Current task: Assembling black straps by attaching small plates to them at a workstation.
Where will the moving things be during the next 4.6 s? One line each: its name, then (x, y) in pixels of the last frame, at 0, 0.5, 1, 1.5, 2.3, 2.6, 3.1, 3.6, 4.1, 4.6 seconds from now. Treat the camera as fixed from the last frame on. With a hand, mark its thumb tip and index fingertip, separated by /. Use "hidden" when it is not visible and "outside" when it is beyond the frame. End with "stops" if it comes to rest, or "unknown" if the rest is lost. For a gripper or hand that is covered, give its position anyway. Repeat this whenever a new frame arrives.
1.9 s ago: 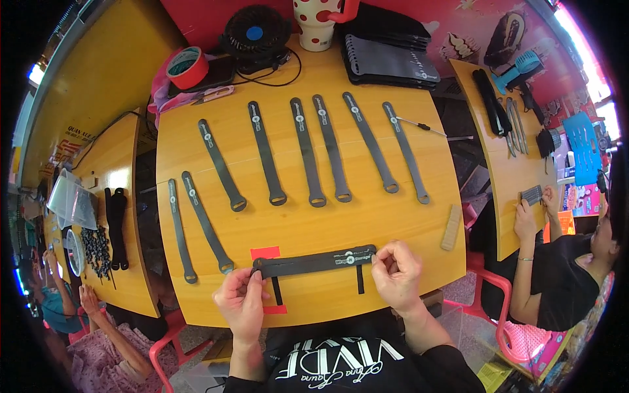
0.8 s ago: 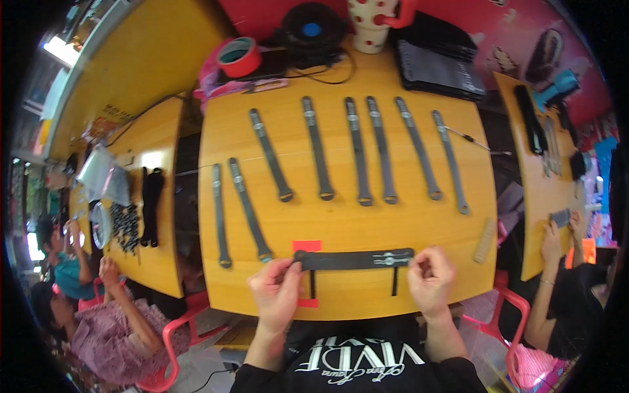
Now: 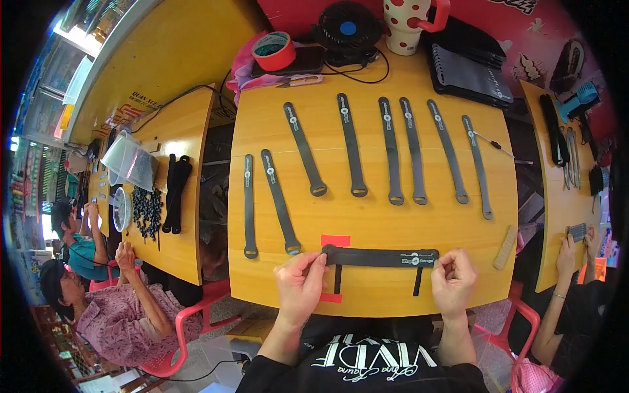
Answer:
left hand: (324, 258)/(326, 259) (327, 256)/(328, 259) (327, 256)/(324, 259) (327, 259)/(313, 252) (322, 262)/(313, 258) (321, 261)/(316, 260) (321, 260)/(315, 259) (324, 260)/(318, 258) (330, 257)/(326, 256) (315, 259)/(324, 250)
right hand: (439, 263)/(444, 267) (441, 265)/(445, 268) (440, 264)/(445, 266) (438, 262)/(445, 265) (444, 261)/(446, 263) (442, 260)/(443, 262) (441, 260)/(444, 262) (442, 259)/(444, 262) (422, 267)/(424, 268) (329, 254)/(332, 247)

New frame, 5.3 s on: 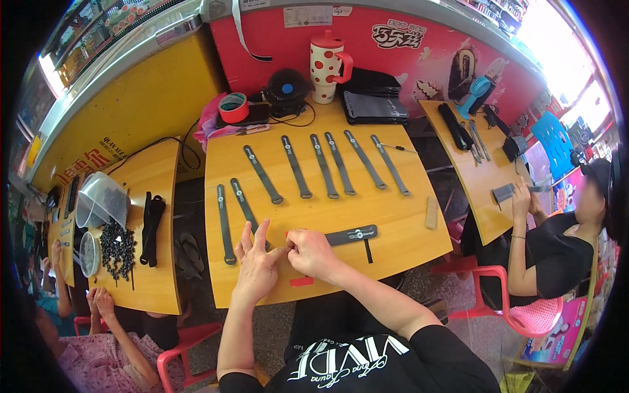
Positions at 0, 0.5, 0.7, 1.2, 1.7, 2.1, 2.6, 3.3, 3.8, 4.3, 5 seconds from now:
black strap with white logo: (332, 239) (336, 238) (310, 243) (405, 230) (410, 294) (355, 278) (344, 267) (335, 251) stops
left hand: (272, 260)/(288, 249) (273, 262)/(288, 251) (278, 261)/(288, 250) (279, 255)/(288, 248) (395, 312)/(394, 288) (322, 274)/(326, 260) (314, 271)/(314, 263) (292, 259)/(290, 251) (284, 259)/(281, 249) stops
right hand: (294, 248)/(294, 244) (295, 243)/(293, 239) (315, 239)/(316, 235) (445, 222)/(453, 217) (394, 298)/(399, 295) (404, 276)/(394, 270) (390, 256)/(390, 256) (384, 243)/(388, 238) (380, 241)/(384, 240) stops

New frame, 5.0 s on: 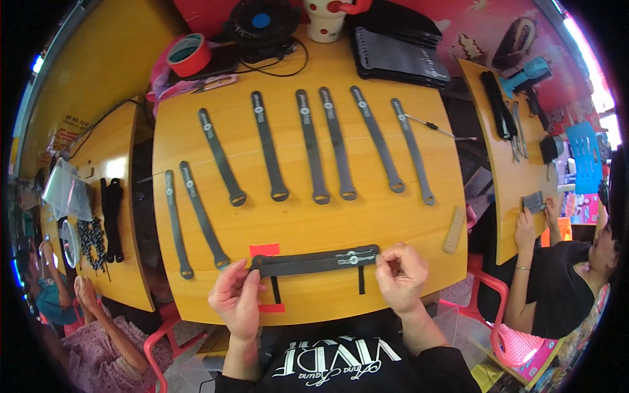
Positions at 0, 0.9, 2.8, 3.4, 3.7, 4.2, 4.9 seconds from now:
black strap with white logo: (316, 264) (319, 264) (321, 261) (317, 262) (318, 262) (318, 260) (318, 250)
left hand: (253, 272)/(245, 259) (261, 270)/(251, 259) (265, 267)/(254, 261) (257, 267)/(248, 262) (258, 266)/(249, 261) (258, 265)/(248, 259) (258, 250)/(250, 246)
right hand: (381, 257)/(387, 261) (387, 258)/(393, 260) (389, 255)/(395, 258) (384, 257)/(389, 259) (385, 258)/(391, 260) (383, 255)/(389, 260) (380, 241)/(386, 250)

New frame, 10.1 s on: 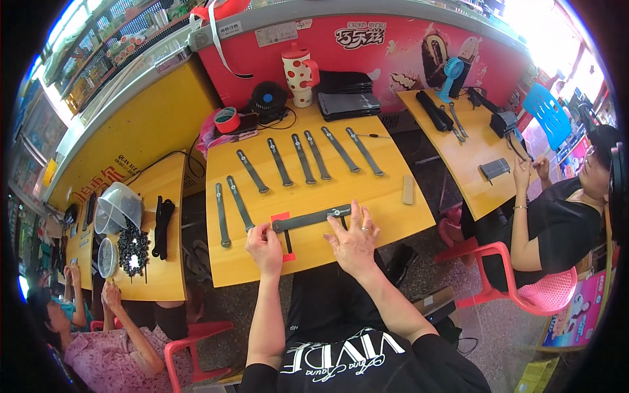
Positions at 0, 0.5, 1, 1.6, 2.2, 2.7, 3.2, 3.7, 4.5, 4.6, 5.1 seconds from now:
black strap with white logo: (240, 204) (240, 204) (240, 204) (240, 204) (240, 204) (239, 205) (227, 204) (324, 254) (316, 225) stops
left hand: (268, 229)/(269, 226) (263, 233)/(265, 228) (273, 236)/(252, 217) (271, 239)/(259, 216) (302, 223)/(297, 205) (253, 227)/(244, 235) (260, 233)/(256, 237) (295, 263)/(296, 262) (277, 239)/(277, 237) stops
right hand: (331, 235)/(335, 219) (362, 223)/(368, 212) (368, 226)/(371, 214) (367, 224)/(372, 214) (366, 225)/(371, 211) (366, 225)/(370, 213) (331, 278)/(327, 257) (364, 246)/(364, 242) (362, 224)/(359, 217) stops

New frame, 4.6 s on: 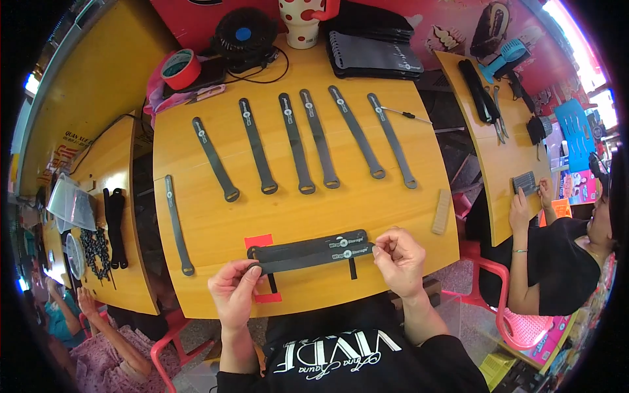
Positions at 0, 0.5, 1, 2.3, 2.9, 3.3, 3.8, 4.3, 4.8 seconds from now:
black strap with white logo: (313, 258) (310, 256) (310, 257) (305, 255) (306, 255) (309, 255) (323, 253) (311, 250) (290, 260)
right hand: (376, 249)/(378, 242) (371, 245)/(377, 240) (371, 245)/(379, 238) (379, 243)/(387, 236) (379, 242)/(388, 235) (377, 241)/(383, 232) (263, 258)/(269, 254) (256, 254)/(261, 252) (295, 246)/(298, 243)

